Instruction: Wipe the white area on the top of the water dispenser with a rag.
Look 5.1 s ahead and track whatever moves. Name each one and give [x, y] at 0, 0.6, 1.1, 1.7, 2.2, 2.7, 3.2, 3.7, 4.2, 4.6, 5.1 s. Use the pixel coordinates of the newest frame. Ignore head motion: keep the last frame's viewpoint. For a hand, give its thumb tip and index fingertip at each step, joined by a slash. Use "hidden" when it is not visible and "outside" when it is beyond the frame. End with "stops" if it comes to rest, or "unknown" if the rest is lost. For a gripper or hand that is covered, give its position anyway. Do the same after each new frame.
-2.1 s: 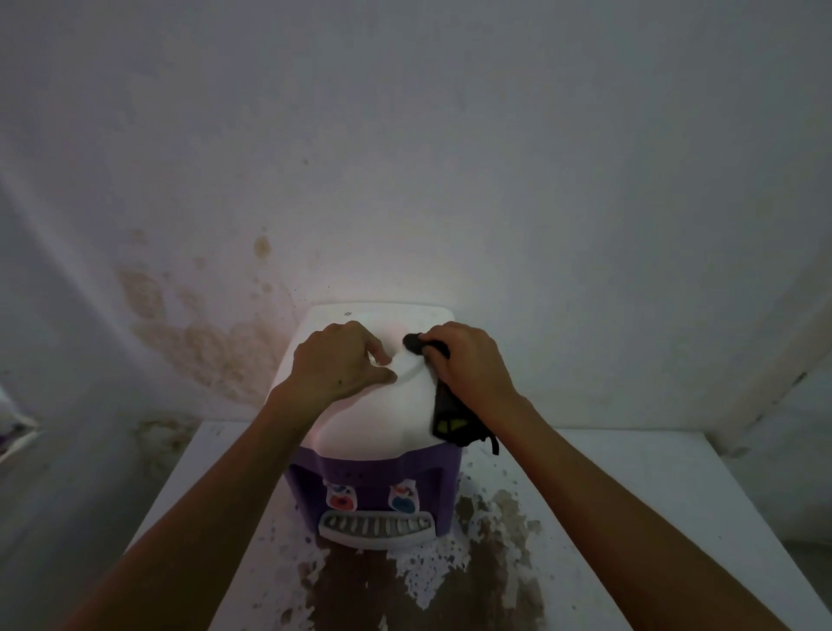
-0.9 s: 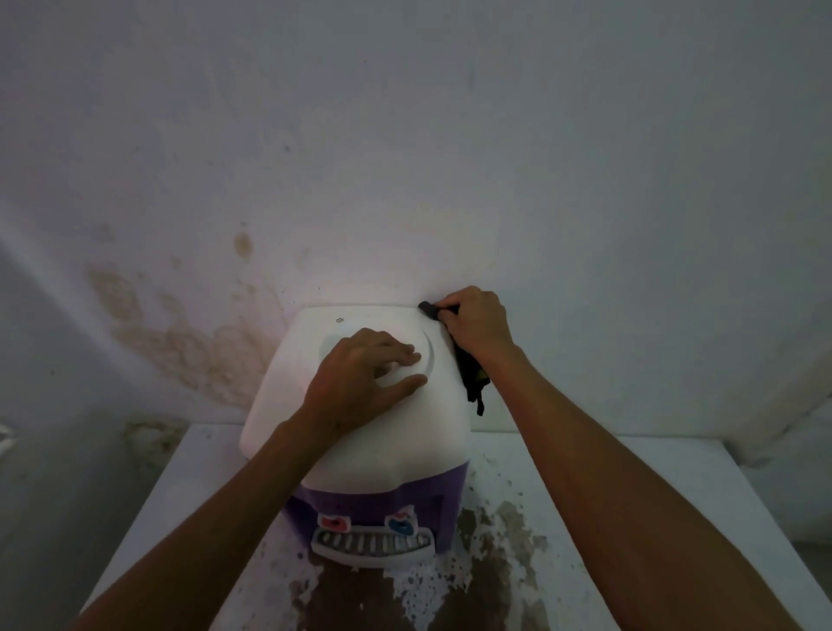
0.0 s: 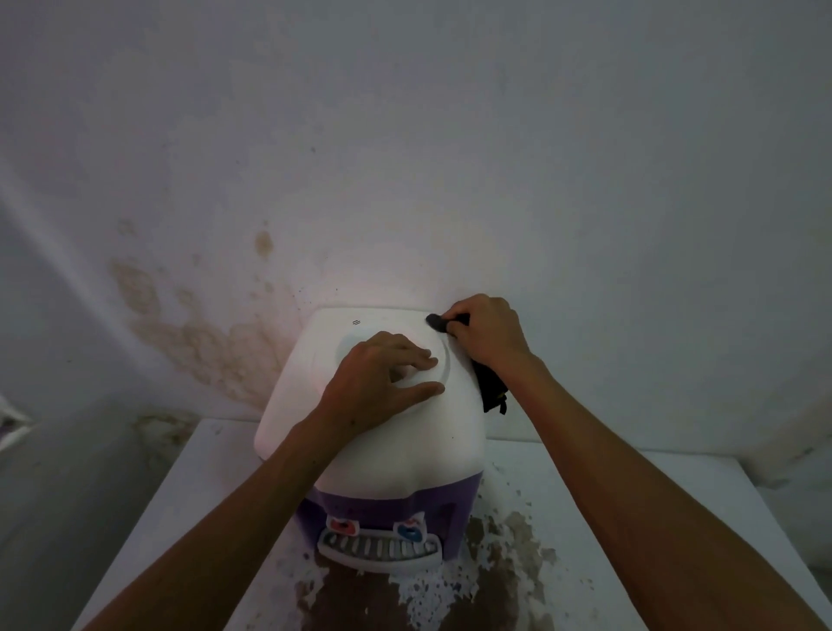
black rag with yellow markings: [480, 366] [483, 403] [477, 405] [431, 347] [442, 350] [451, 352] [409, 326] [389, 323] [373, 332] [413, 327] [459, 340]
left hand: [440, 384]/[433, 357] [445, 392]/[426, 366] [385, 390]/[336, 327] [378, 390]/[339, 332] [380, 390]/[336, 330] [352, 389]/[337, 324] [339, 380]/[337, 323] [337, 378]/[334, 323] [338, 385]/[336, 323] stops
right hand: [451, 321]/[444, 319] [444, 355]/[435, 348] [435, 351]/[416, 344] [386, 311]/[374, 309] [402, 313]/[391, 310] [417, 307]/[404, 305] [388, 303]/[378, 294] [383, 302]/[374, 296] [351, 306]/[329, 302] [407, 303]/[382, 298] [443, 312]/[427, 309]

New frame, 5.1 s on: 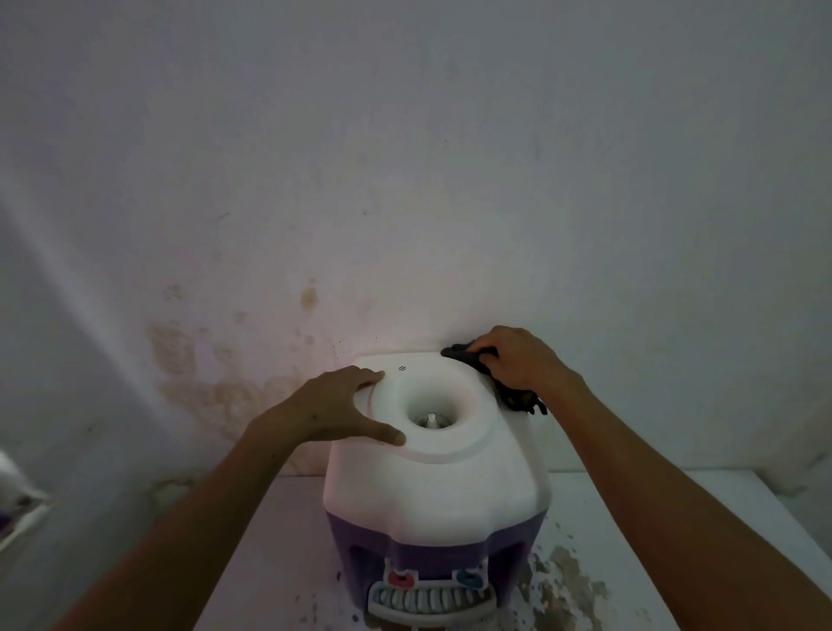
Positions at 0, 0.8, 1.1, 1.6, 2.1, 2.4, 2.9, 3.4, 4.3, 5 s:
black rag with yellow markings: [501, 379] [396, 370] [392, 371] [480, 381] [474, 388] [429, 383] [426, 423] [491, 435] [471, 405] [491, 448]
left hand: [402, 436]/[382, 371] [395, 437]/[347, 364] [394, 437]/[348, 367] [400, 441]/[377, 376] [402, 437]/[377, 379] [403, 436]/[372, 376] [398, 438]/[375, 371] [397, 434]/[378, 373] stops
right hand: [484, 352]/[465, 350] [368, 355]/[364, 342] [370, 360]/[353, 348] [475, 363]/[455, 347] [452, 366]/[446, 355] [409, 370]/[391, 362] [410, 419]/[390, 418] [467, 396]/[460, 400] [445, 369]/[442, 360] [444, 412]/[449, 406]

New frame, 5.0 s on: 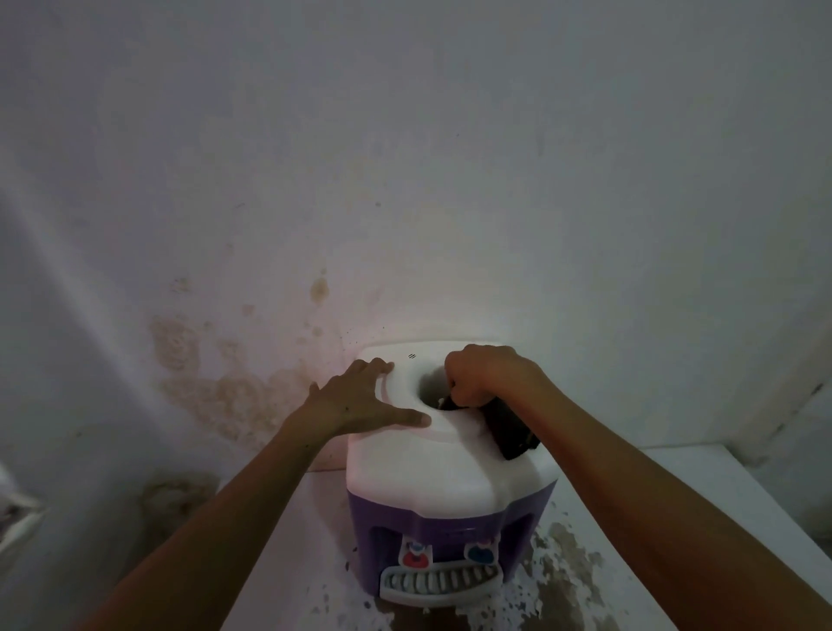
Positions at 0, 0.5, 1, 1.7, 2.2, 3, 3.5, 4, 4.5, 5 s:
black rag with yellow markings: [503, 424] [477, 427] [463, 415] [448, 408] [495, 417] [494, 406] [497, 403] [509, 425] [485, 432] [487, 386]
left hand: [432, 413]/[391, 365] [414, 409]/[390, 363] stops
right hand: [457, 393]/[462, 387] [432, 397]/[421, 393] [423, 394]/[422, 386] [419, 380]/[417, 372] [458, 389]/[448, 387] [455, 387]/[448, 390] [458, 376]/[454, 373] [451, 421]/[460, 409] [456, 410]/[436, 398] [473, 368]/[451, 364]

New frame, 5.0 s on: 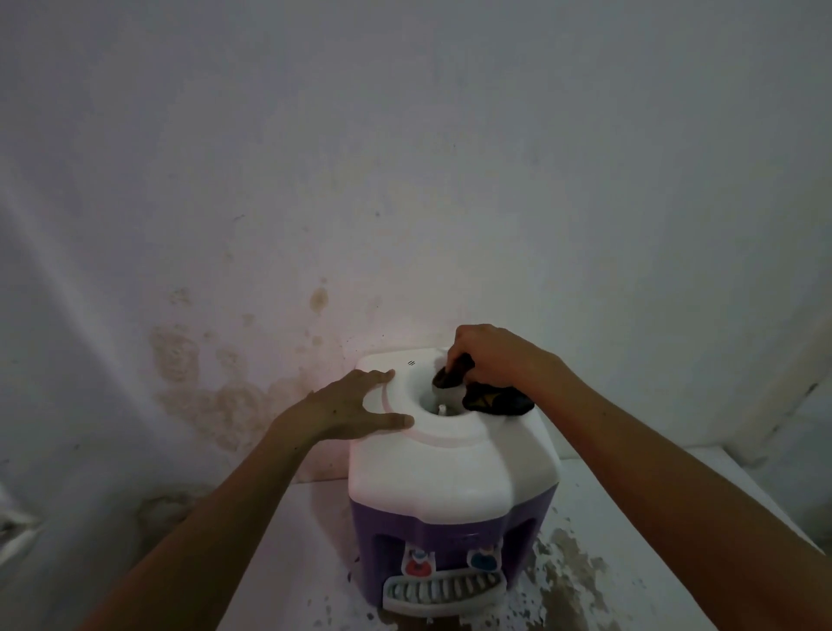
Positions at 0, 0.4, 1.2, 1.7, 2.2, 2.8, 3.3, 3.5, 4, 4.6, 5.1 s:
black rag with yellow markings: [487, 392] [434, 383] [431, 411] [428, 413] [472, 384] [536, 375] [505, 430] [554, 427] [533, 444] [614, 472] [600, 457]
left hand: [417, 418]/[390, 373] [412, 418]/[390, 371] [409, 444]/[386, 371] [405, 419]/[388, 372] [405, 418]/[388, 371] [425, 414]/[426, 407] [434, 426]/[435, 417] [443, 434]/[435, 418] [481, 448]/[468, 427] [508, 445]/[480, 419] [503, 392]/[500, 372]
right hand: [472, 374]/[451, 370] [420, 362]/[413, 349] [461, 408]/[439, 421] [422, 435]/[420, 391] [499, 401]/[487, 388] [534, 373]/[557, 343] [509, 454]/[498, 415] [562, 429]/[555, 407] [536, 462]/[525, 431] [628, 402]/[623, 415] [596, 412]/[588, 415]

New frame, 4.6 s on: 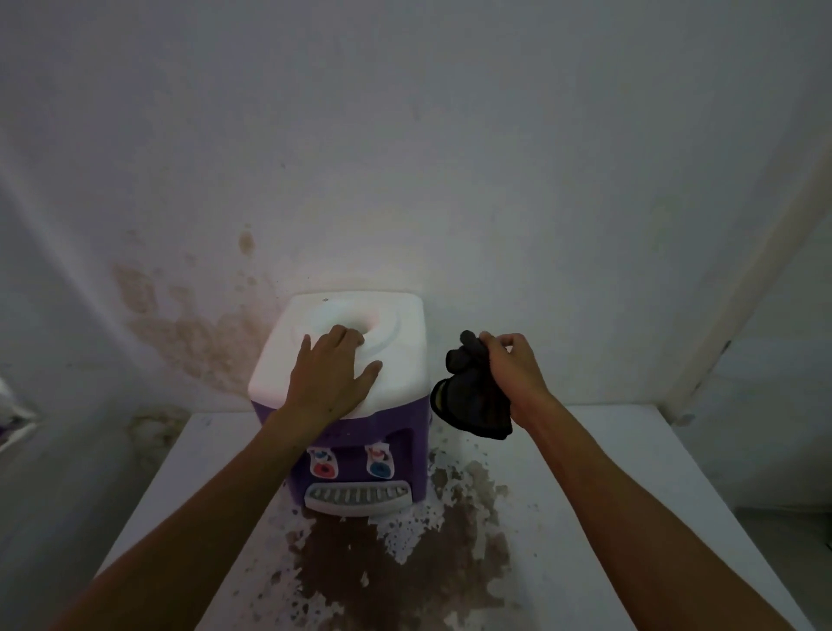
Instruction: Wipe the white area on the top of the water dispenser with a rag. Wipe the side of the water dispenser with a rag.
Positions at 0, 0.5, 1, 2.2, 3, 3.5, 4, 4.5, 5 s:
black rag with yellow markings: [471, 390] [461, 378] [411, 324] [453, 356] [403, 318] [406, 331] [447, 400] [442, 378] [462, 377]
left hand: [376, 361]/[361, 341] [384, 321]/[391, 306] [371, 322]/[376, 302] [386, 322]/[386, 301] [364, 316]/[369, 303] [382, 292]/[382, 300] [412, 354]/[376, 298] [415, 356]/[378, 297] [413, 355]/[390, 302]
right hand: [486, 331]/[488, 345] [460, 340]/[459, 344] [403, 317]/[411, 304] [449, 320]/[452, 316] [399, 315]/[397, 308] [400, 339]/[396, 333] [432, 373]/[432, 372] [434, 347]/[442, 345] [467, 370]/[460, 363]

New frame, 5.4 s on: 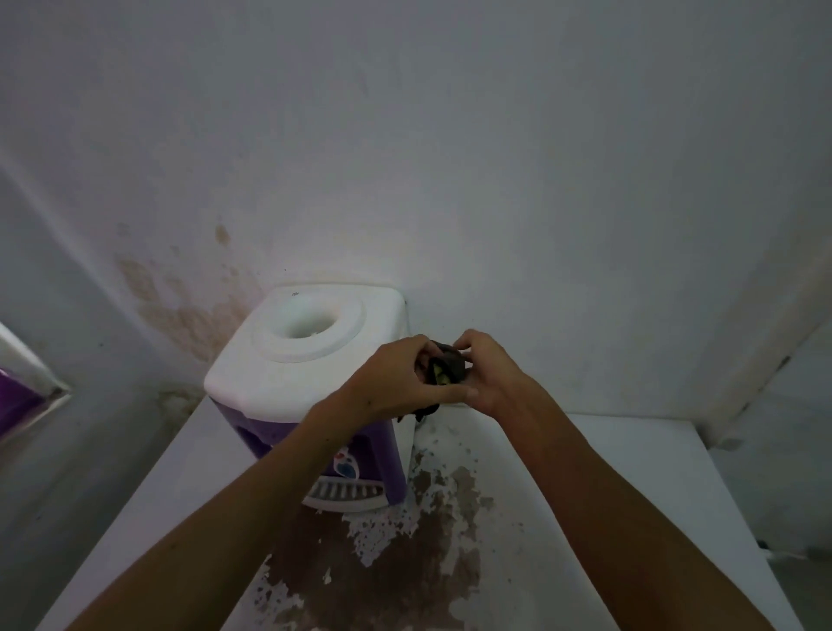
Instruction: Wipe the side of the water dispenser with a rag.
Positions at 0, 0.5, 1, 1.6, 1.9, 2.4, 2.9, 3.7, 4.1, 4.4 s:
black rag with yellow markings: [442, 373] [408, 395] [469, 387] [398, 408] [403, 395] [407, 387] [408, 371] [411, 349] [406, 319] [416, 359]
left hand: [468, 390]/[448, 361] [402, 355]/[416, 356] [408, 352]/[407, 329] [375, 337]/[382, 312] [372, 340]/[380, 309] [374, 343]/[379, 309] [386, 306]/[389, 291] stops
right hand: [455, 357]/[440, 356] [427, 346]/[431, 349] [463, 354]/[455, 353] [390, 389]/[404, 367] [400, 371]/[403, 363] [398, 360]/[399, 355] [402, 348]/[400, 338] [413, 323]/[409, 322] [405, 295]/[402, 292] [416, 328]/[415, 337]

